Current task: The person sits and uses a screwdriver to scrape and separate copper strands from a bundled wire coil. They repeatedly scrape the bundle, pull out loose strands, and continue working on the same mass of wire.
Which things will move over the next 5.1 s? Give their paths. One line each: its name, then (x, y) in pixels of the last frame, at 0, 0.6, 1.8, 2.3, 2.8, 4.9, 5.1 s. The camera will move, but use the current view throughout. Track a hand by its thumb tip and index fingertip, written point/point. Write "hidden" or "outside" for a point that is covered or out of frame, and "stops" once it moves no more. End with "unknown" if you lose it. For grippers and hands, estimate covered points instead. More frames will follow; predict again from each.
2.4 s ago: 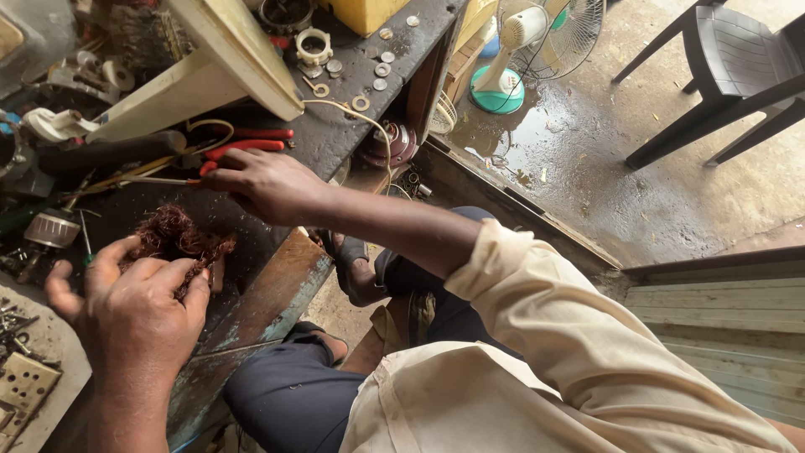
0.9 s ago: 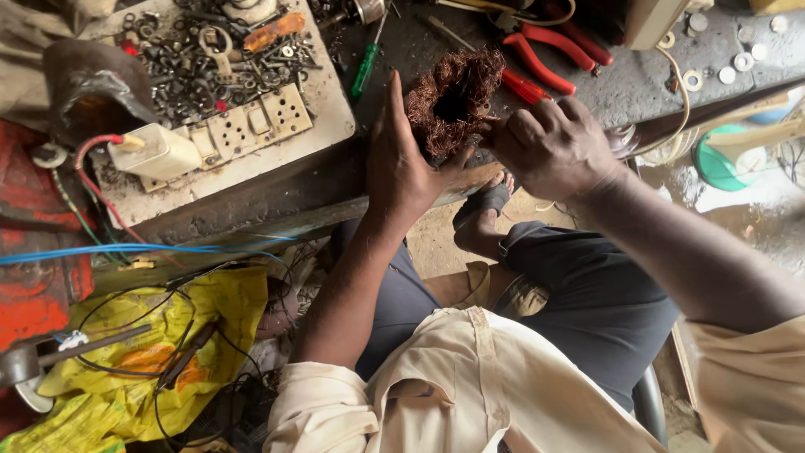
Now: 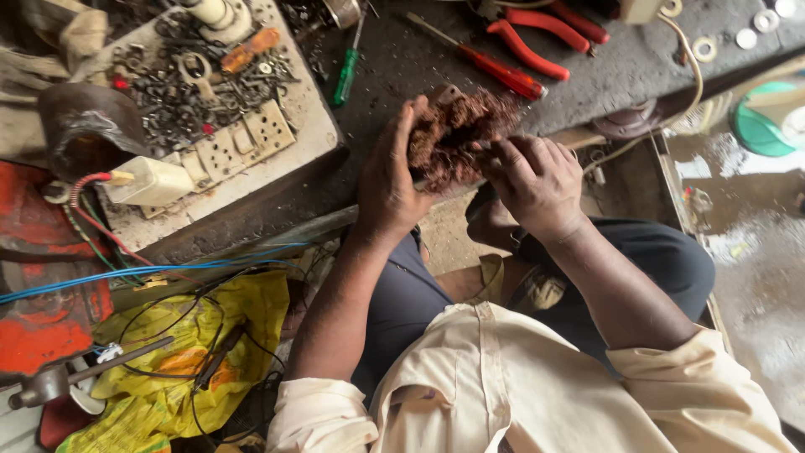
copper wire coil bundle on a metal core: (455, 136) (473, 143) (463, 140) (473, 126) (468, 127) (472, 128) (469, 137)
left hand: (455, 170)/(403, 110) (445, 158)/(420, 119) (445, 170)/(417, 115) (435, 148)/(428, 87) (452, 159)/(417, 98) (467, 161)/(415, 102) (466, 168)/(413, 107)
right hand: (492, 171)/(499, 140) (528, 174)/(530, 149) outside unknown

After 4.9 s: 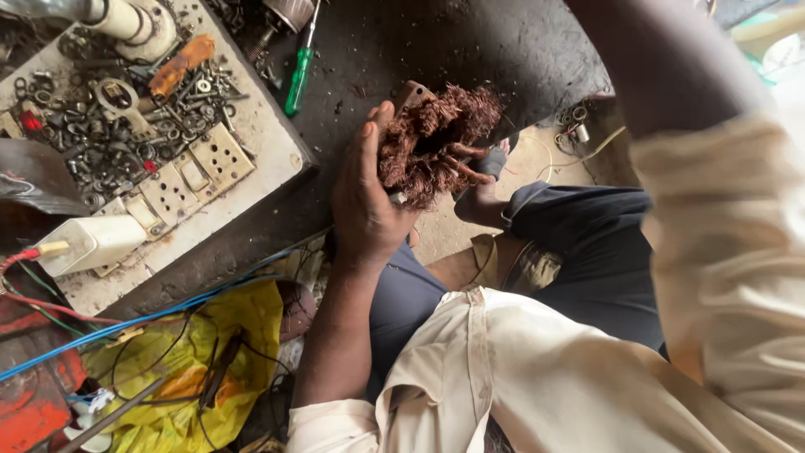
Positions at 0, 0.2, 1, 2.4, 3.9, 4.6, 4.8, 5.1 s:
copper wire coil bundle on a metal core: (434, 141) (433, 149) (528, 223) (561, 243) (550, 245) (559, 251) (553, 250) (543, 243)
left hand: (436, 171)/(368, 128) (436, 177)/(367, 131) (524, 276)/(485, 188) (528, 271)/(515, 192) (536, 241)/(539, 183) (546, 224)/(549, 224) (539, 223)/(542, 215) (535, 225)/(537, 200)

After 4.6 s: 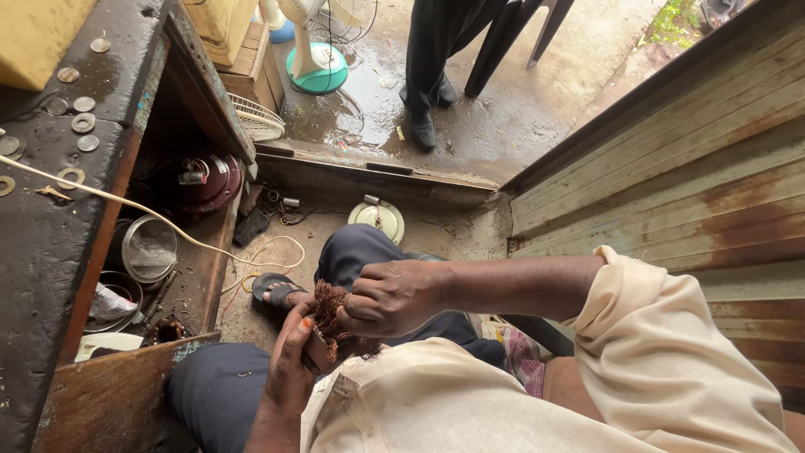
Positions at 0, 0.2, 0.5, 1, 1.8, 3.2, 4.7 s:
copper wire coil bundle on a metal core: (332, 322) (333, 321) (327, 321) (349, 286) (350, 292) (268, 381) (221, 372)
left hand: (302, 320)/(327, 293) (302, 321)/(318, 292) (301, 326)/(302, 290) (315, 308)/(306, 269) (350, 333)/(304, 283) (321, 350)/(227, 368) outside
right hand: (359, 319)/(341, 308) (361, 317)/(344, 303) (357, 323)/(337, 304) (410, 278)/(400, 267) (364, 327)/(346, 271) (319, 440)/(230, 407) (247, 393)/(202, 353)

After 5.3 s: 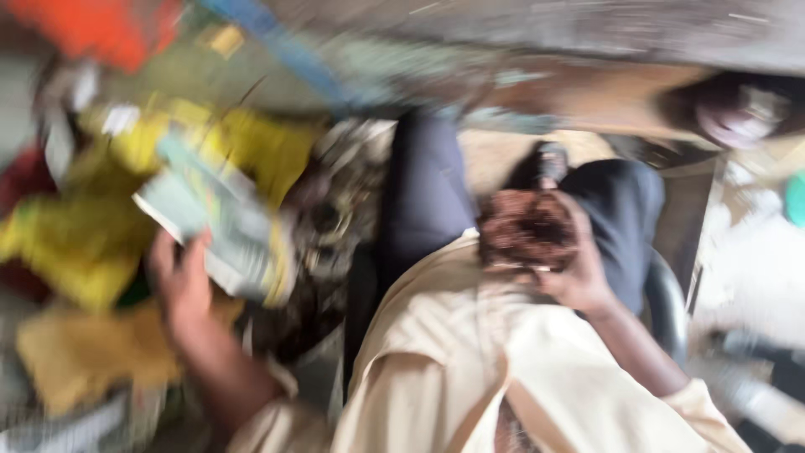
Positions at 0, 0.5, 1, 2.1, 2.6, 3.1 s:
copper wire coil bundle on a metal core: (526, 232) (656, 295) outside outside hidden hidden
green printed newspaper: (220, 220) (553, 306) (695, 95) outside outside (755, 68)
left hand: (206, 224)/(194, 210) (508, 315)/(493, 304) outside (781, 178)/outside (746, 163)/outside (760, 111)/outside
right hand: (527, 273)/(551, 193) (622, 339)/(691, 265) (804, 411)/outside outside unknown

